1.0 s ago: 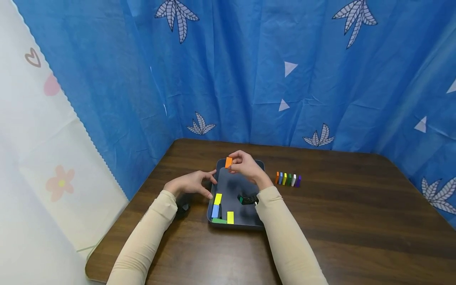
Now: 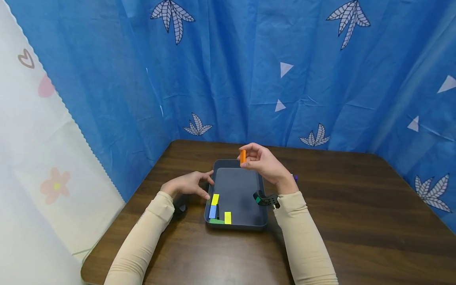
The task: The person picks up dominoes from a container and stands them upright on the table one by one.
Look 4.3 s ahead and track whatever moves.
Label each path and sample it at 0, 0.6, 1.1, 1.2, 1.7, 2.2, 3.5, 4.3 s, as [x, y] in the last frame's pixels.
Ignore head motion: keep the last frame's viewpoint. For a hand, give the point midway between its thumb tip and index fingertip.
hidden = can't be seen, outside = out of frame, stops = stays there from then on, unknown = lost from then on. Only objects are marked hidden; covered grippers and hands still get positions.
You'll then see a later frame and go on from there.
orange domino: [243, 158] [268, 160] [279, 167] [279, 169] [277, 178] [276, 184] [275, 190] [275, 192]
right hand: [240, 159] [262, 161] [277, 167] [277, 170] [276, 182] [276, 190] [276, 195] [278, 183]

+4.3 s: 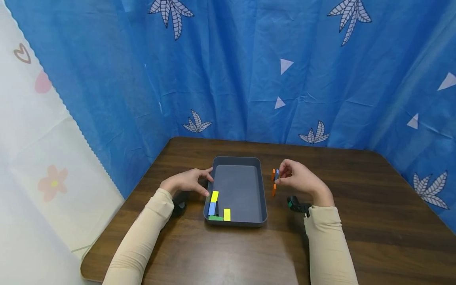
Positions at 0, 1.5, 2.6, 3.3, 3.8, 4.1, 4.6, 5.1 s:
black domino: [217, 209] [217, 208] [219, 212] [222, 191] [240, 173] [256, 167] [273, 168] [281, 175]
right hand: [277, 180] [213, 208] [219, 213] [221, 190] [242, 170] [258, 164] [276, 165] [284, 172]

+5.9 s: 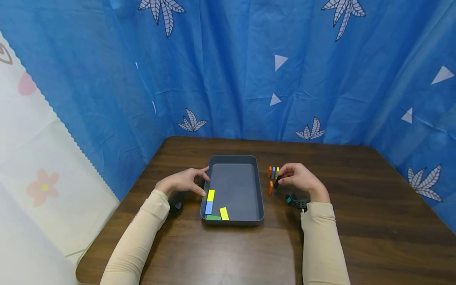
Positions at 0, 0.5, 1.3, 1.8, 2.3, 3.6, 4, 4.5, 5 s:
right hand: [280, 181] [278, 184] [275, 187] [278, 181] [241, 171] [209, 198] [209, 197] [211, 195] [212, 194]

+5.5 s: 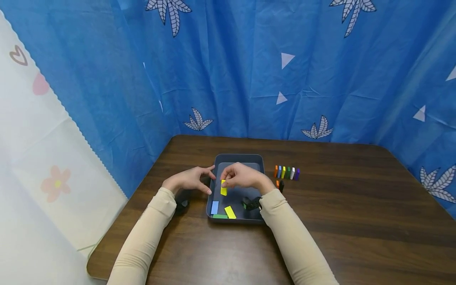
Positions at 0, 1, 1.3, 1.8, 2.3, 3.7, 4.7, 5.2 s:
yellow domino: [224, 188] [265, 169] [283, 170] [290, 176] [288, 184] [286, 187] stops
right hand: [221, 186] [265, 166] [282, 167] [290, 175] [288, 182] [285, 186] [289, 181] [274, 169]

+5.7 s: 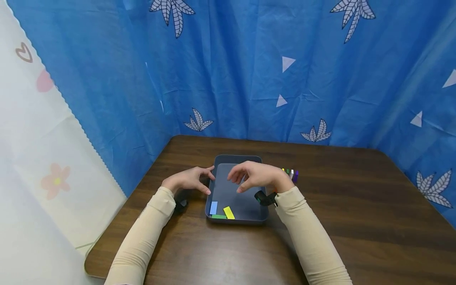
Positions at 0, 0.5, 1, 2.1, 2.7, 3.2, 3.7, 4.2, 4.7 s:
yellow domino: [229, 213] [229, 213] [229, 213] [229, 213] [228, 212] [228, 211] [230, 205] [238, 194] [253, 181]
right hand: [232, 187] [227, 206] [226, 212] [228, 214] [229, 213] [230, 210] [230, 204] [236, 192] [254, 180]

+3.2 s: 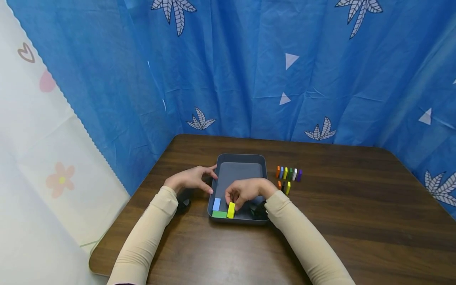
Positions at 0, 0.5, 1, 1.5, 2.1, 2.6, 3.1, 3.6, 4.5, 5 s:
yellow domino: [231, 211] [232, 205] [240, 194] [256, 181] [283, 176] [297, 177] [297, 183] [295, 186] stops
right hand: [232, 210] [232, 204] [238, 191] [256, 180] [284, 175] [300, 177] [299, 183] [296, 186] [294, 188] [297, 185]

